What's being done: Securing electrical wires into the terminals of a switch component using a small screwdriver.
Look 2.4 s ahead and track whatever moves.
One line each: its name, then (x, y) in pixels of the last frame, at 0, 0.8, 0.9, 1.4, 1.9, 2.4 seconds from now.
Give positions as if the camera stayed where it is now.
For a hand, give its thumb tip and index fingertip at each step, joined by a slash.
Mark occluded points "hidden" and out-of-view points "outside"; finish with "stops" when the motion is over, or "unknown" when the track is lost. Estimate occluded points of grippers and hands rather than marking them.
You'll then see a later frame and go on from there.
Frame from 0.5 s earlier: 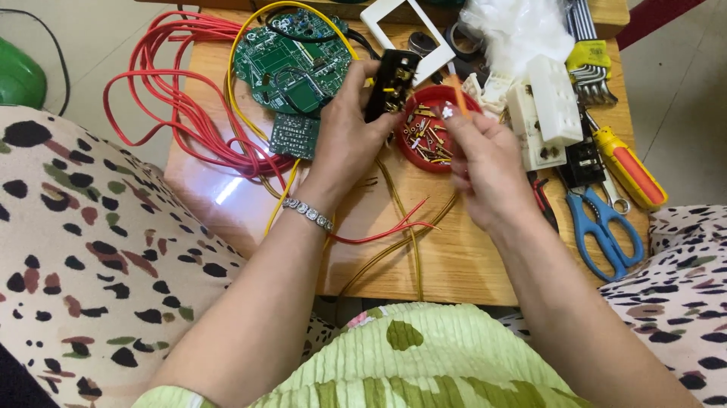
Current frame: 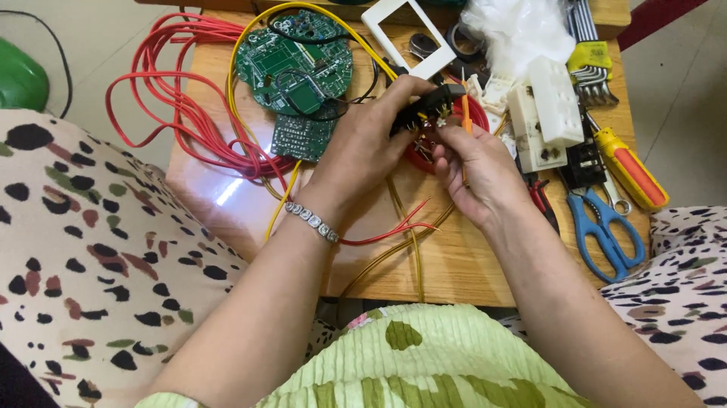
black switch component: (427, 107) (424, 102) (423, 102) (416, 100) stops
left hand: (410, 137)/(431, 92) (418, 134)/(427, 83) (418, 133)/(427, 82) (408, 131)/(415, 84) (401, 130)/(404, 83) (400, 132)/(407, 85)

